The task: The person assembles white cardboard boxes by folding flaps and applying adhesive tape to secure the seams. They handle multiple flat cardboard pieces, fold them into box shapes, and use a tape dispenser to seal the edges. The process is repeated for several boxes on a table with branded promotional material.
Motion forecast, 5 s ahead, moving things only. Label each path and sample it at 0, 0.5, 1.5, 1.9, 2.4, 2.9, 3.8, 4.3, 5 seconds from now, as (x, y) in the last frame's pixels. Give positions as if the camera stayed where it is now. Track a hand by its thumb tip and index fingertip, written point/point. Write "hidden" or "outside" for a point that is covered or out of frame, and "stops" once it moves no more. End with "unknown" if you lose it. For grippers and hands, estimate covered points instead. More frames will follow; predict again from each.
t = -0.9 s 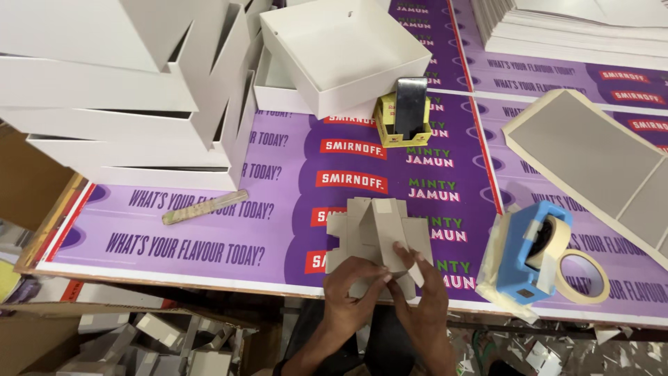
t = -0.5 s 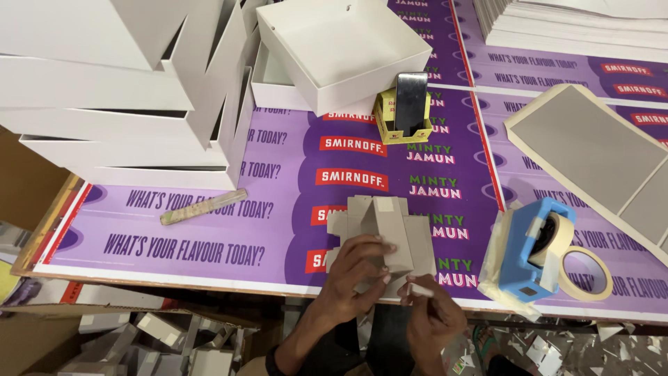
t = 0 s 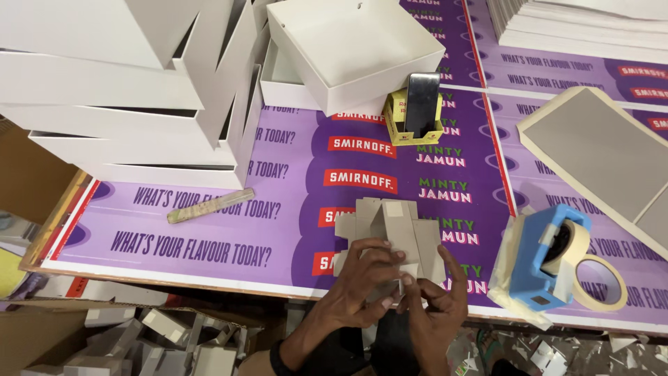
grey cardboard box blank with flaps: hidden hidden (387, 240) (398, 266) (405, 306) (432, 308) (402, 228) (402, 228) (407, 226)
left hand: (392, 295)/(398, 273) (410, 280)/(411, 267) (350, 272)/(346, 248) (370, 296)/(331, 246) (370, 291)/(371, 279) (410, 280)/(419, 253) (417, 275)/(423, 257) (418, 273)/(422, 258) (420, 268)/(421, 259)
right hand: (407, 278)/(442, 248) (398, 277)/(422, 273) (377, 286)/(402, 257) (434, 279)/(445, 263) (449, 310)/(436, 292) (448, 297)/(434, 275) (422, 266)/(430, 256) (417, 272)/(428, 263) (442, 282)/(464, 263)

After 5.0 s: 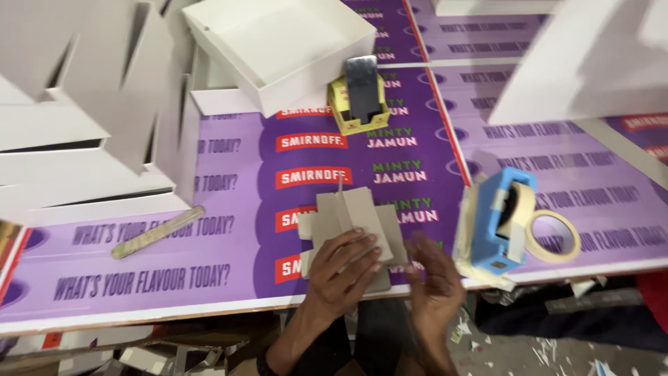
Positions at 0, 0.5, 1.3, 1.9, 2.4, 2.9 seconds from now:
short strip of masking tape: hidden (518, 234) (532, 231) (464, 268) (396, 305) (386, 264)
short strip of masking tape: hidden hidden (513, 238) (553, 258) (488, 274) (428, 227)
right hand: (409, 272)/(426, 249) (525, 241)/(519, 241) (524, 244)/(545, 228) (518, 285)/(553, 267) (413, 301)/(483, 267) (384, 272)/(427, 232)

